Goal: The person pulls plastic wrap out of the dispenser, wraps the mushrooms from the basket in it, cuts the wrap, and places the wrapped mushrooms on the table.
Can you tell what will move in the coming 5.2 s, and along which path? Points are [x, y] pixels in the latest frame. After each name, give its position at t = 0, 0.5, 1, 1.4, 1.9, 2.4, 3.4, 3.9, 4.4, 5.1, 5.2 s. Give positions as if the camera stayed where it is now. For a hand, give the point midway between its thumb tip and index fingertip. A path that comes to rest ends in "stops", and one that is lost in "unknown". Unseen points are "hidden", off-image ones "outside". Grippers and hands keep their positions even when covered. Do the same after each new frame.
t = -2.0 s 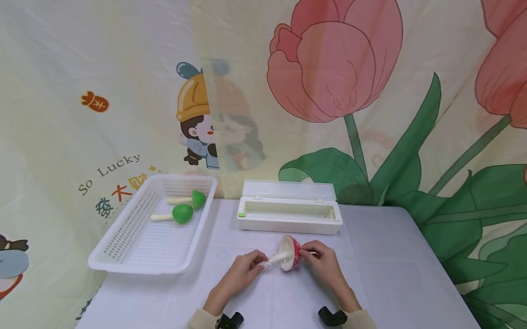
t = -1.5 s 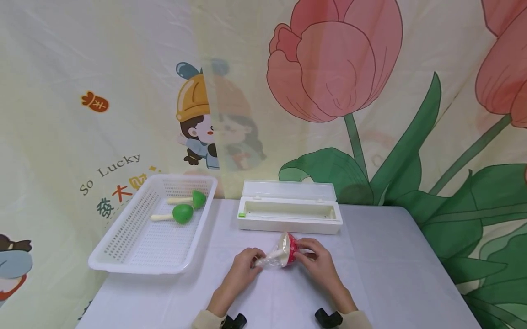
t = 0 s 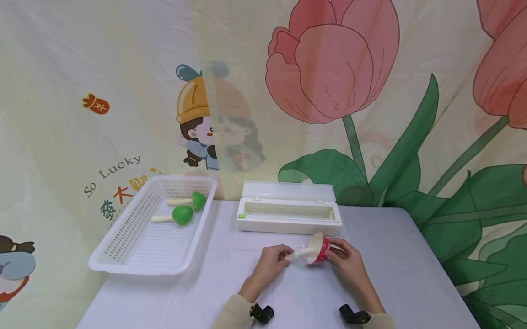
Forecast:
red toy mushroom in plastic wrap: [314, 249] [334, 246] [352, 243] [357, 239] [367, 233] [375, 226] [380, 220] [383, 225] stops
left hand: [290, 259] [307, 256] [323, 253] [330, 251] [340, 246] [350, 245] [350, 250] [310, 227] [274, 205] [253, 204] [252, 204]
right hand: [325, 247] [348, 244] [368, 244] [371, 241] [383, 236] [392, 230] [378, 222] [331, 213] [312, 216] [306, 215] [308, 216]

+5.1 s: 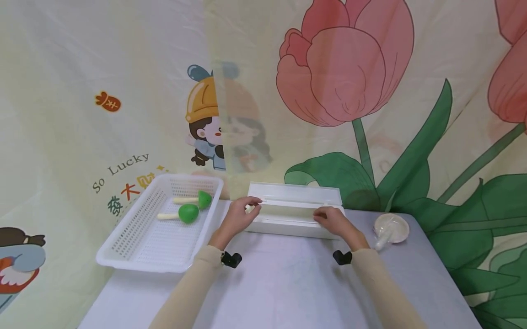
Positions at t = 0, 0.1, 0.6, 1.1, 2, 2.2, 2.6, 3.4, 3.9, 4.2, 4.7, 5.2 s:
left hand: [259, 205] [259, 205] [259, 215] [257, 217] [258, 216] [260, 219] [261, 219] [261, 214] [263, 217] stops

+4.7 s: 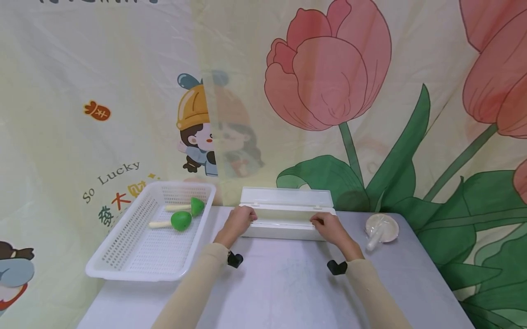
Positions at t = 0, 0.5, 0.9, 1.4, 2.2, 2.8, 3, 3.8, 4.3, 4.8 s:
left hand: [254, 220] [256, 222] [254, 218] [256, 211] [260, 216] [257, 222] [256, 219] [248, 211] [247, 212] [253, 211]
right hand: [310, 223] [309, 223] [306, 223] [304, 221] [307, 222] [317, 218] [318, 222] [331, 219] [325, 216] [307, 217]

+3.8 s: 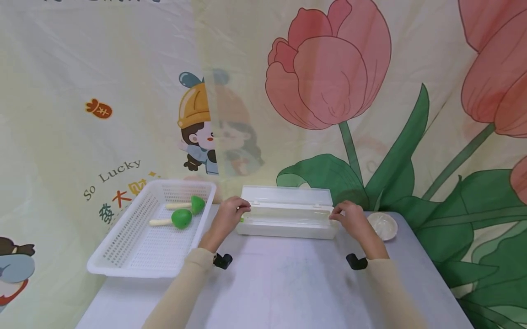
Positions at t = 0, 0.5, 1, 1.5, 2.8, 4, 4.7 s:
clear plastic wrap sheet: [289, 216] [288, 215] [284, 215] [281, 217] [283, 232] [277, 231] [273, 231]
left hand: [248, 209] [248, 210] [254, 209] [265, 214] [260, 255] [255, 253] [254, 252]
right hand: [331, 217] [325, 214] [307, 215] [295, 214] [277, 249] [277, 241] [271, 243]

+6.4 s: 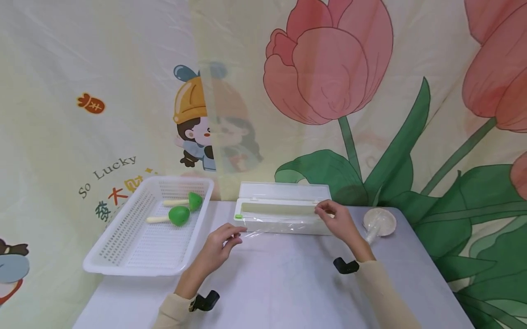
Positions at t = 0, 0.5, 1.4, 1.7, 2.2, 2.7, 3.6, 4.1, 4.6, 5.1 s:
clear plastic wrap sheet: [282, 224] [287, 217] [291, 205] [291, 205] [292, 237] [289, 264] [286, 267] stops
left hand: [242, 238] [239, 226] [241, 197] [238, 195] [247, 244] [253, 288] [253, 299] [242, 317] [242, 296] [205, 219]
right hand: [315, 210] [330, 208] [354, 195] [358, 195] [349, 236] [333, 287] [319, 286] [323, 299] [321, 286] [320, 289]

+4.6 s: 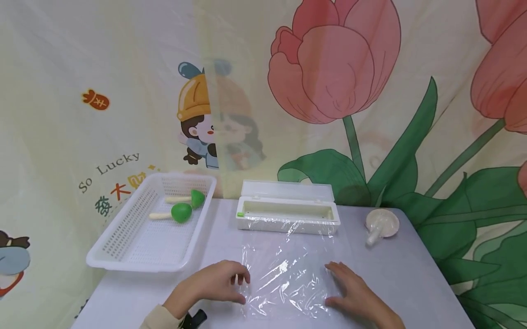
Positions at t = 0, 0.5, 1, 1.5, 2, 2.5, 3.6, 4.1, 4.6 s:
green toy mushroom: [176, 214] [176, 214] [176, 214] [176, 214] [178, 211] [184, 207] [239, 220] [287, 262] [299, 271]
left hand: [243, 295] [207, 217] [174, 188] [167, 207] [165, 217] [166, 212] [221, 231] [270, 269] [284, 278]

